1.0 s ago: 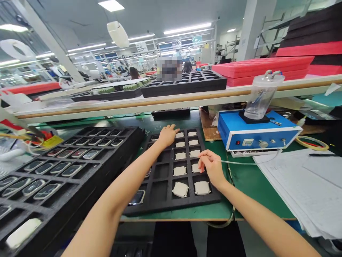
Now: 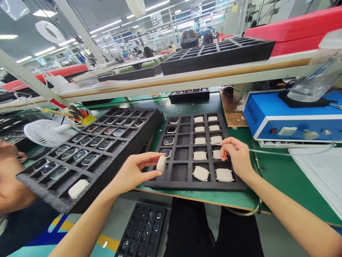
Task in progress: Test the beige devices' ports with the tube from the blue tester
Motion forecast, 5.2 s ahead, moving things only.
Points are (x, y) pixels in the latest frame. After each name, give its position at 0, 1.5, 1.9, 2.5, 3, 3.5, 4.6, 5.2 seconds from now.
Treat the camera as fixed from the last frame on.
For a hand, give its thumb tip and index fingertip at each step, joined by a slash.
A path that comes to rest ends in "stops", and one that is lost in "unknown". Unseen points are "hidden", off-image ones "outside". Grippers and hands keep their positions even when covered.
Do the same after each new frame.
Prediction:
clear tester tube: (278, 153) (248, 148) (252, 148) (262, 149) stops
beige smartwatch body: (161, 164) (208, 147) (208, 148) (203, 151) stops
left hand: (164, 172)/(167, 156) (209, 156)/(211, 143) (209, 156)/(211, 143) (204, 156)/(207, 145) stops

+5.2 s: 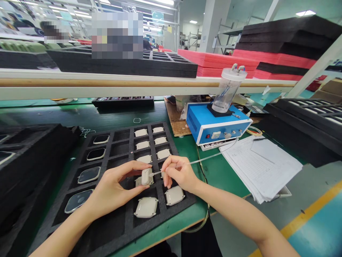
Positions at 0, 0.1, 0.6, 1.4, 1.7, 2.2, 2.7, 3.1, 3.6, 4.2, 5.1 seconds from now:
beige smartwatch body: (147, 176) (147, 176) (147, 177) (147, 176) (145, 173) (109, 232) (112, 224) (104, 239) (111, 230) stops
beige smartwatch body: (79, 201) (79, 201) (79, 201) (79, 201) (79, 201) (79, 201) (79, 201) (79, 201) (81, 201) (104, 192) (148, 166)
left hand: (148, 184)/(151, 168) (148, 185)/(151, 168) (148, 185)/(151, 169) (148, 184)/(151, 168) (148, 182)/(147, 167) (109, 248)/(110, 225) (108, 233)/(116, 212) (109, 224)/(132, 213) (84, 211)/(94, 201) (96, 214)/(103, 176) (146, 156)/(158, 157)
right hand: (166, 172)/(163, 173) (166, 172)/(163, 172) (166, 173)/(163, 172) (165, 172)/(163, 172) (169, 165)/(168, 168) (169, 167)/(168, 170) (168, 168)/(166, 171) (168, 169)/(166, 171) (167, 170)/(166, 171) (167, 171)/(165, 173) (167, 168)/(166, 171)

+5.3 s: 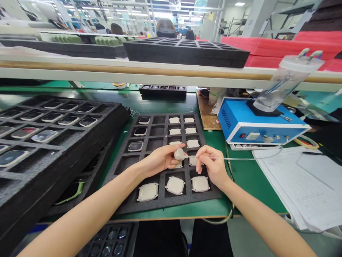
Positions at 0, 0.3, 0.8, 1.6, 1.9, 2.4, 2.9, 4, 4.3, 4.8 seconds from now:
clear tester tube: (239, 159) (237, 158) (229, 159) (220, 157) (221, 157) (236, 158) (240, 158) stops
left hand: (181, 143)/(188, 145) (182, 145)/(189, 147) (184, 146)/(189, 146) (185, 149)/(189, 147) stops

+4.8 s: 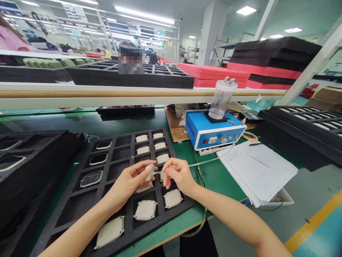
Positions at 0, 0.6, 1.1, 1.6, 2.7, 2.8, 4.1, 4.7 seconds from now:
beige smartwatch body: (150, 172) (149, 172) (150, 172) (150, 172) (150, 172) (150, 172) (143, 173) (105, 196)
left hand: (153, 168)/(156, 163) (153, 167)/(156, 164) (153, 167)/(156, 163) (153, 167)/(156, 164) (153, 167)/(156, 164) (153, 167)/(156, 164) (149, 164)/(154, 161) (115, 190)/(117, 178)
right hand: (165, 172)/(164, 172) (165, 172)/(164, 172) (166, 172)/(164, 172) (166, 172)/(164, 172) (165, 172)/(164, 172) (166, 172)/(164, 172) (169, 167)/(168, 168) (168, 169)/(168, 170)

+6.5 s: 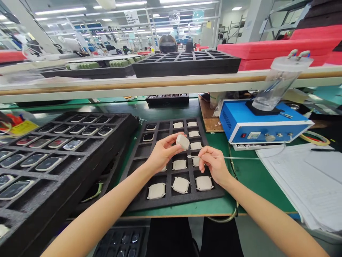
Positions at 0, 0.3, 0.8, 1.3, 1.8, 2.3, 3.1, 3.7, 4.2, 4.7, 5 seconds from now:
clear tester tube: (240, 158) (238, 157) (231, 157) (230, 156) (229, 156) (233, 156) (237, 155) stops
beige smartwatch body: (183, 142) (186, 152) (185, 154) stops
left hand: (183, 146)/(184, 134) (187, 160)/(189, 148) (187, 165)/(188, 152) (187, 166)/(188, 152) (187, 166)/(188, 152) (187, 166)/(188, 152) (188, 165)/(186, 153) stops

